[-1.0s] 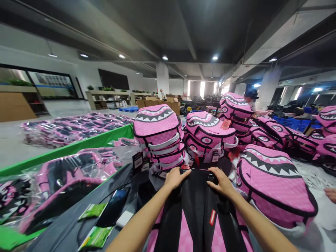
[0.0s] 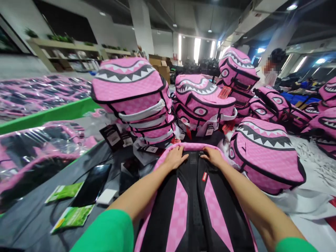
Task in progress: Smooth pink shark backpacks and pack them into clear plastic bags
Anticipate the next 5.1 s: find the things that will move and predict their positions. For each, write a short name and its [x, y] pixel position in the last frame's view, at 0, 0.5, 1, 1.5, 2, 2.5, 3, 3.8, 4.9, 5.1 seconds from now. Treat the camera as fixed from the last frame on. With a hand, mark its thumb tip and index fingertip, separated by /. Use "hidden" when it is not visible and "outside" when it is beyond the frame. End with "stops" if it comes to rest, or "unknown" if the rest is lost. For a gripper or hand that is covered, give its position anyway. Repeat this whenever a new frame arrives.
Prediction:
pink shark backpack: [193, 206] [191, 193] [193, 190] [189, 187] [190, 189] [189, 185] [193, 212] [190, 187] [194, 176] [192, 180]
pink shark backpack: [265, 155] [265, 155] [265, 155] [265, 155] [265, 155] [265, 155] [265, 155] [264, 156] [211, 68] [202, 74]
left hand: [187, 152]/[184, 145] [203, 167]/[196, 154] [196, 160]/[193, 153] [204, 199]/[201, 201] [194, 203]/[196, 205] [195, 195]/[196, 175] [204, 231]/[201, 196] [197, 186]/[196, 169] stops
right hand: [202, 155]/[202, 150] [205, 143]/[203, 138] [208, 151]/[206, 145] [191, 186]/[188, 175] [186, 243]/[182, 235] [186, 239]/[183, 233] [202, 172]/[204, 159] [290, 168]/[296, 175] [222, 79]/[225, 79] [232, 103]/[231, 103]

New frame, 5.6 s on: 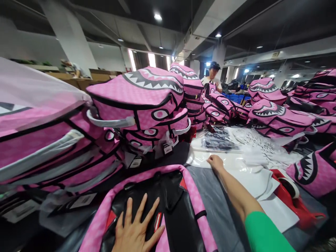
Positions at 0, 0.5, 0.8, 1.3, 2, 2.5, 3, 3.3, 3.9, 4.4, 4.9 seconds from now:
pink shark backpack: [152, 218] [151, 220] [153, 223] [154, 231] outside stops
clear plastic bag: hidden hidden hidden [204, 154] [179, 223] outside outside outside outside outside outside
left hand: [159, 225]/[155, 201] [159, 222]/[156, 200] [160, 221]/[158, 199] [171, 227]/[168, 203] [167, 235]/[175, 238] outside outside outside outside outside outside
right hand: [208, 160]/[208, 162] [207, 140]/[208, 141] [179, 157]/[180, 155] [200, 165]/[198, 169] [209, 231]/[204, 234] outside outside outside [284, 251]/[283, 247] outside [270, 243]/[274, 247]

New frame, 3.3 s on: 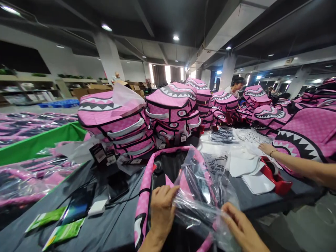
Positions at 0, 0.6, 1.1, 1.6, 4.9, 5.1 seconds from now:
pink shark backpack: [177, 196] [177, 196] [177, 196] [177, 196] [187, 188] [184, 164]
clear plastic bag: [202, 193] [210, 180] [206, 181] [195, 181] [188, 197] [184, 167]
left hand: [167, 194]/[179, 188] [201, 202]/[210, 200] [180, 199]/[191, 194] [164, 190]/[169, 180] [171, 214]/[169, 212] [164, 197]/[160, 197]
right hand: [220, 217]/[221, 224] [242, 174]/[246, 179] [238, 187]/[242, 189] [244, 185]/[245, 186] [220, 197]/[221, 206] [216, 176]/[215, 179]

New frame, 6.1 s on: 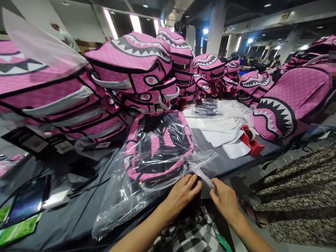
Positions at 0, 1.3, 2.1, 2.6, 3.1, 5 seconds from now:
clear plastic bag: [152, 167] [152, 167] [152, 167] [152, 167] [152, 167] [165, 162]
red tag with white tissue wrap: [201, 177] [211, 178] [212, 204] [213, 199] [223, 182] [193, 137]
left hand: [192, 186]/[200, 183] [205, 186]/[207, 184] [199, 198]/[207, 193] [199, 192]/[209, 189] [212, 181]/[214, 181] [203, 131]/[200, 125]
right hand: [215, 188]/[210, 187] [221, 189]/[220, 188] [218, 202]/[211, 191] [211, 194]/[213, 179] [217, 183]/[215, 186] [213, 168]/[212, 158]

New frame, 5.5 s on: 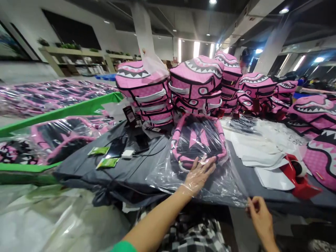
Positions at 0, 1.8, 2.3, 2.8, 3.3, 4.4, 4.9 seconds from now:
clear plastic bag: [197, 161] [199, 168] [195, 170] [195, 159] [195, 156] [189, 157] [190, 155]
left hand: [203, 175]/[212, 167] [146, 187]/[145, 191] [135, 202]/[147, 200] [150, 170]/[151, 174] [197, 180]/[191, 174] [193, 172]/[189, 174] unknown

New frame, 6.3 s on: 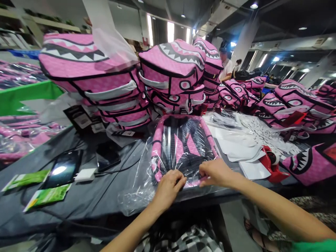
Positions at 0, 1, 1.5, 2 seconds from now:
strip of clear tape: hidden [286, 170] [281, 170] [264, 176]
right hand: [201, 182]/[204, 174] [292, 170]/[296, 177] [278, 166]/[283, 171] [268, 171]/[275, 183]

